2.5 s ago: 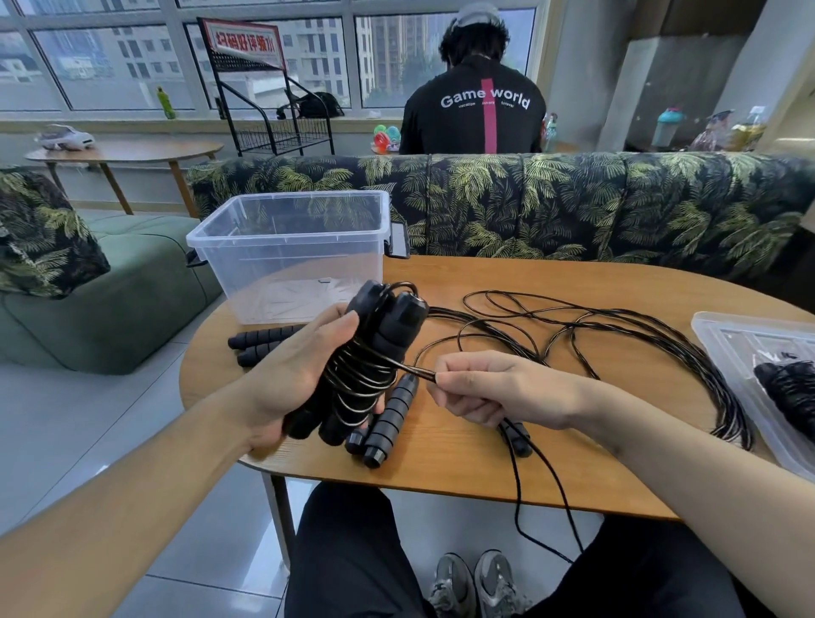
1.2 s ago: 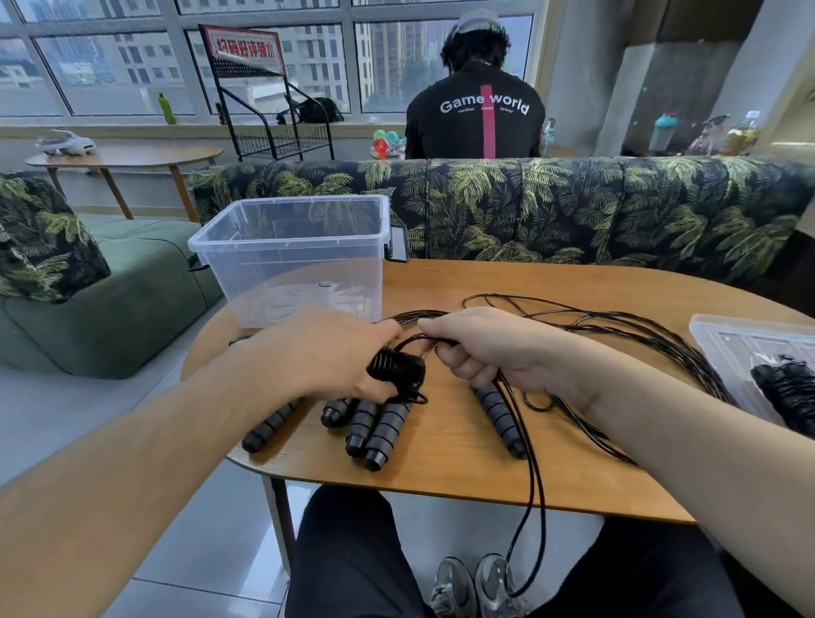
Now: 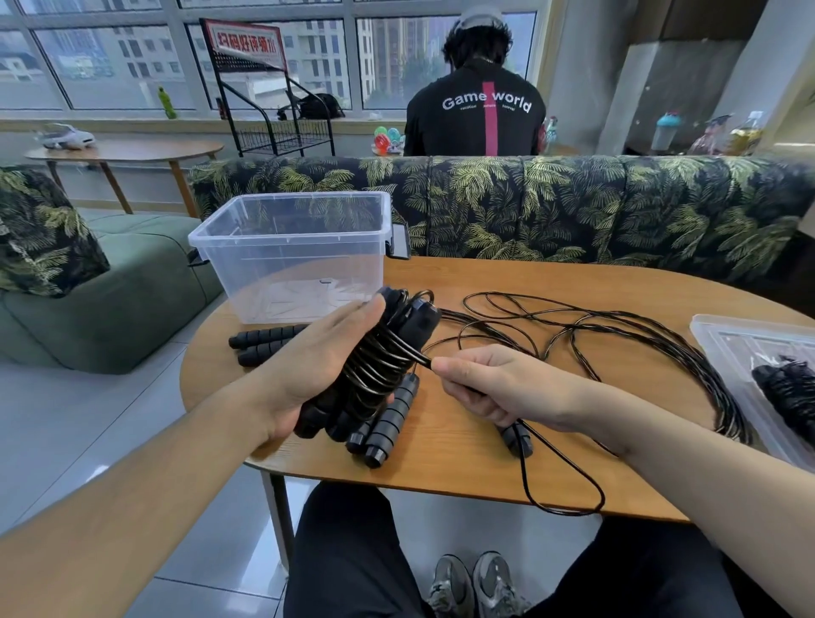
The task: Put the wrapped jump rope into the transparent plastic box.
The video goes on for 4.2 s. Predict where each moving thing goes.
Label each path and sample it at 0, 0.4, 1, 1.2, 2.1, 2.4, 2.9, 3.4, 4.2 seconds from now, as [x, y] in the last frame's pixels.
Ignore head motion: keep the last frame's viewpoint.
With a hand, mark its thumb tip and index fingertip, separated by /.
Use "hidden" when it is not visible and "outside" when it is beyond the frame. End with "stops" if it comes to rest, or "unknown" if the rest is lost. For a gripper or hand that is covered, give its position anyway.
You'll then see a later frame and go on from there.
black jump rope with foam handles: [372, 364] [362, 370] [416, 397] [403, 382] [370, 397] [374, 394] [399, 359] [407, 361] [423, 393]
left hand: [385, 303]/[405, 336] [383, 333]/[394, 350] [441, 428]/[429, 352] [433, 405]/[421, 354] [413, 356]/[405, 357] [413, 350]/[408, 340] [433, 379]/[418, 342] [442, 375]/[427, 345] [438, 325]/[446, 335]
right hand: [433, 359]/[464, 398] [455, 368]/[479, 390] [404, 361]/[429, 363] [402, 339]/[430, 367] [435, 403]/[443, 423] [442, 387]/[448, 401] [450, 374]/[451, 365] [503, 309]/[486, 305] [463, 348]/[467, 341]

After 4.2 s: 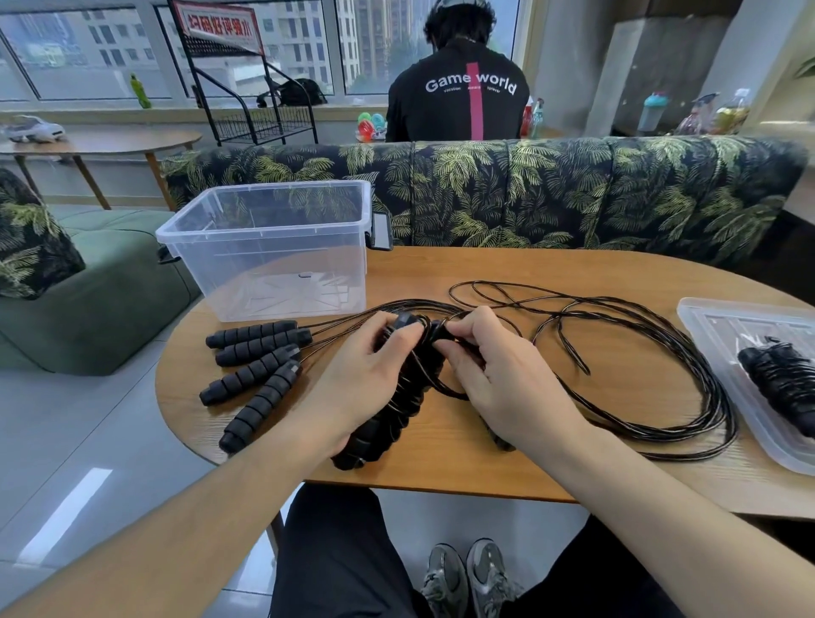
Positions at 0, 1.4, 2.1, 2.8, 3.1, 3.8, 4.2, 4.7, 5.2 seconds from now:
black jump rope with foam handles: [401, 392] [408, 414] [419, 407] [434, 365] [422, 343] [439, 334] [497, 332] [637, 339] [799, 360]
left hand: [416, 321]/[424, 331] [448, 379]/[447, 366] [474, 375]/[459, 363] [486, 383]/[453, 348] [479, 351]/[451, 342] [482, 350]/[438, 315] [538, 338]/[503, 284] [673, 348]/[626, 308] outside
right hand: [442, 344]/[446, 337] [478, 375]/[470, 365] [481, 373]/[472, 358] [459, 343]/[465, 352] [462, 327]/[454, 342] [518, 283]/[516, 292] [528, 311]/[509, 317] [670, 309]/[633, 328] outside/[814, 314]

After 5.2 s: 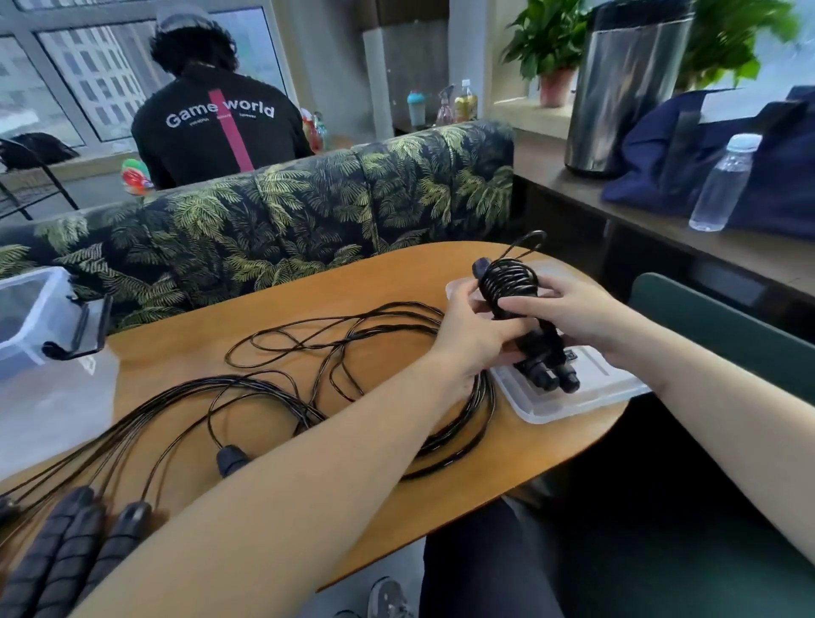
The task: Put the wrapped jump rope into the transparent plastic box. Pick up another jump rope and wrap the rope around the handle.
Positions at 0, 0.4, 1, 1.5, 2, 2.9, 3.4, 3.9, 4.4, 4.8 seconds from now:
black jump rope with foam handles: [522, 319] [587, 314] [573, 334] [553, 320] stops
black jump rope with foam handles: [234, 463] [234, 463] [234, 463] [234, 463] [234, 463] [173, 508] [163, 523] [61, 577] [52, 540] [3, 512]
left hand: [534, 326]/[496, 282] [537, 306]/[530, 291] [488, 326]/[491, 324] [371, 379]/[377, 374] [200, 459]/[192, 449] [151, 450]/[157, 441] [179, 498]/[165, 447] [123, 558]/[129, 471] [100, 558]/[97, 503] [61, 489]/[62, 495]
right hand: [498, 298]/[502, 286] [572, 319]/[583, 306] [572, 304]/[593, 296] [451, 345]/[453, 315] [268, 446]/[253, 434] [174, 477]/[186, 435] [207, 458]/[183, 449] [202, 472]/[209, 398] [239, 413]/[260, 375] [192, 400]/[212, 390]

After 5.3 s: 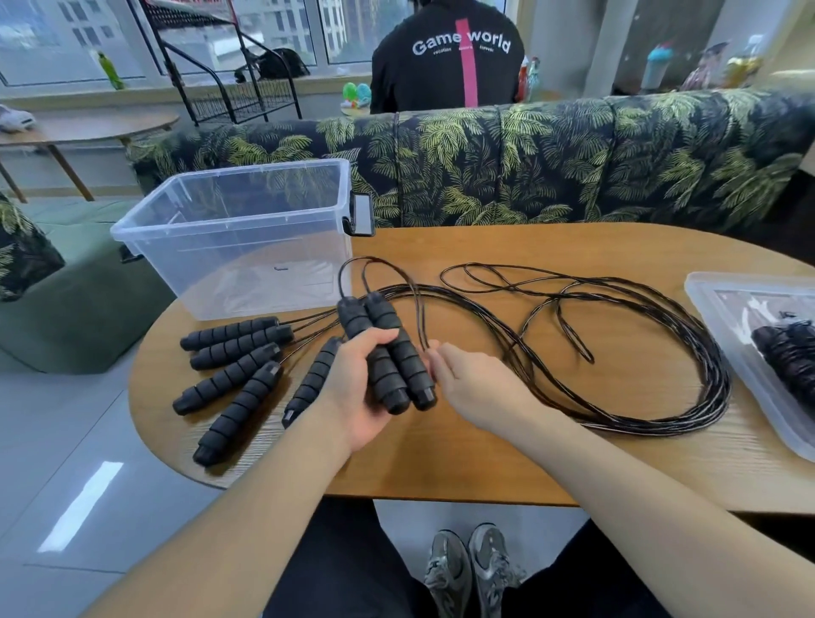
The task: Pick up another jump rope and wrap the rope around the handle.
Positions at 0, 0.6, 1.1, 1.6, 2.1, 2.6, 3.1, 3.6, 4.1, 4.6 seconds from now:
black jump rope with foam handles: [386, 352] [338, 354] [461, 378] [362, 340] [507, 385] [370, 305] [462, 367] [403, 306] [351, 298] [370, 278]
left hand: [402, 336]/[410, 332] [364, 350]/[373, 359] [490, 399]/[480, 386] [383, 344]/[380, 347] [516, 417]/[517, 395] [401, 318]/[393, 317] [488, 380]/[491, 374] [430, 295]/[439, 292] [368, 283]/[370, 287] [377, 259]/[384, 255]
right hand: [429, 350]/[427, 365] [510, 357]/[531, 373] [483, 384]/[481, 397] [567, 386]/[578, 395] [520, 384]/[529, 395] [586, 373]/[595, 386] [509, 352]/[500, 361] [524, 379]/[512, 358] [542, 395]/[535, 333] [482, 323]/[468, 292]

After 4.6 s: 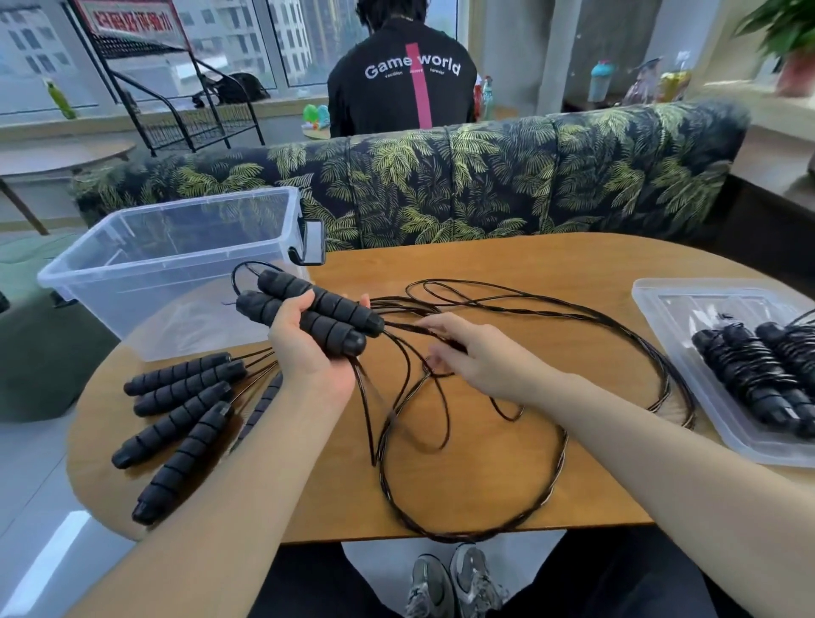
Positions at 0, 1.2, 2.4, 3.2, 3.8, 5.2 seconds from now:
black jump rope with foam handles: [309, 312] [376, 353] [373, 387] [360, 366] [333, 356] [398, 426]
left hand: [317, 293]/[326, 287] [392, 365]/[394, 355] [369, 375]/[391, 378] [368, 348]/[370, 351] [370, 352]/[375, 351] [375, 461]/[385, 415]
right hand: [428, 349]/[415, 318] [424, 319]/[414, 301] [437, 299]/[447, 318] [405, 307]/[396, 331] [362, 404]/[344, 362] [405, 391]/[420, 390]

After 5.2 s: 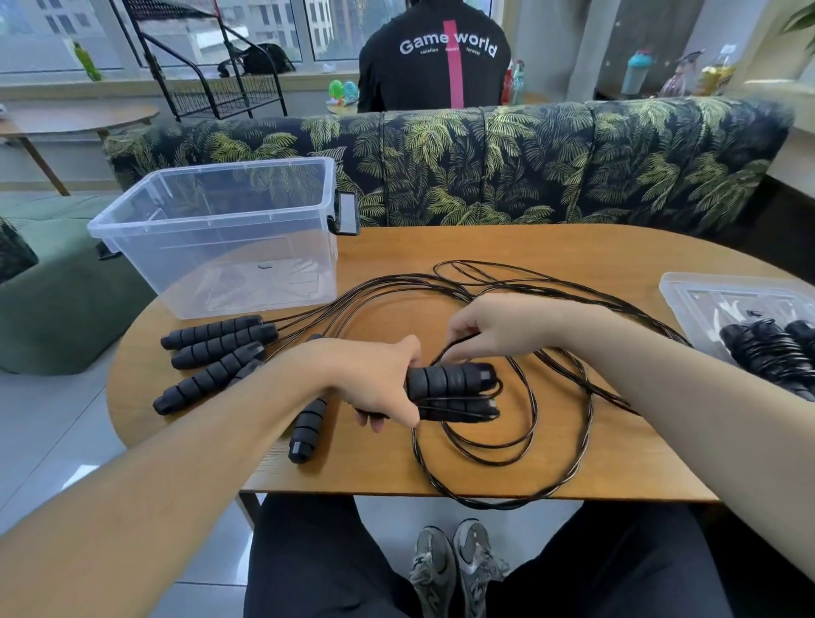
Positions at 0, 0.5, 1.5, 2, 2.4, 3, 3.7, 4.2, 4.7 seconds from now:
black jump rope with foam handles: [433, 391] [385, 347] [405, 329] [430, 375] [437, 399] [390, 348] [397, 364] [400, 341] [429, 401]
left hand: [410, 421]/[419, 380] [403, 356]/[395, 355] [400, 371]/[406, 337] [408, 380]/[402, 365] [417, 399]/[417, 375] [400, 370]/[383, 330] [385, 357]/[414, 367] [386, 340]/[419, 349] [430, 400]/[437, 383]
right hand: [441, 358]/[455, 359] [387, 324]/[407, 342] [437, 367]/[471, 395] [450, 384]/[450, 388] [435, 362]/[464, 363] [400, 344]/[406, 348] [432, 376]/[450, 398] [448, 355]/[466, 377] [430, 360]/[464, 356]

